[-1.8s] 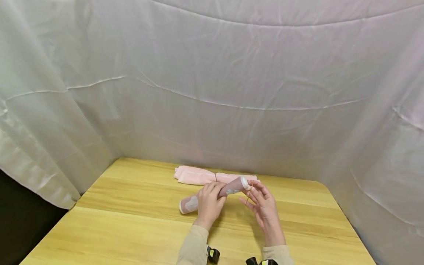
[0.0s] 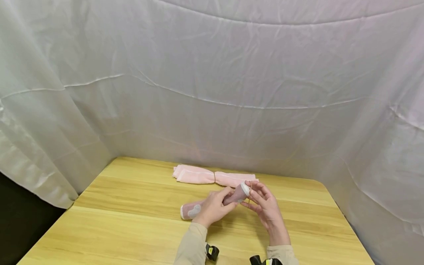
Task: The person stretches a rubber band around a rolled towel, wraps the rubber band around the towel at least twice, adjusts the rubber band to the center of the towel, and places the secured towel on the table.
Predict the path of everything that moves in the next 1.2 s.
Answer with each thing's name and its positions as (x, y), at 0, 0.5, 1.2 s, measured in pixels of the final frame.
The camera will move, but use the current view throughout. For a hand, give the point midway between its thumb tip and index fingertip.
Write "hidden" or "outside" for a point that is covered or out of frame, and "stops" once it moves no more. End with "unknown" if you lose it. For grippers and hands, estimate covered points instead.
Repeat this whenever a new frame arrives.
thin brown rubber band: (247, 193) (245, 192) (237, 194)
right hand: (251, 187) (246, 189) (242, 191)

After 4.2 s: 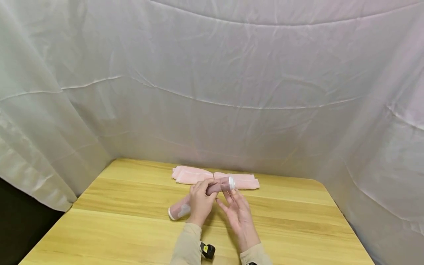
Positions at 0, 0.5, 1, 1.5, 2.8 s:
rolled mauve patterned towel: (202, 198) (207, 196) (211, 196) stops
thin brown rubber band: (223, 188) (230, 193) (231, 194) (230, 193) (243, 193)
left hand: (218, 186) (224, 195) (229, 197) (226, 196) (237, 193)
right hand: (233, 188) (234, 189) (233, 193) (234, 193) (250, 185)

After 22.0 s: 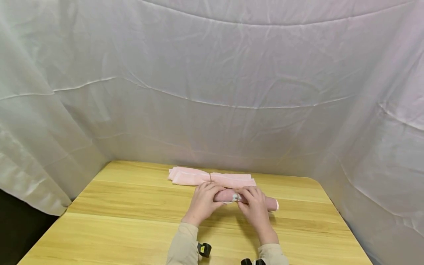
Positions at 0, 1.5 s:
rolled mauve patterned towel: (241, 198) (237, 209)

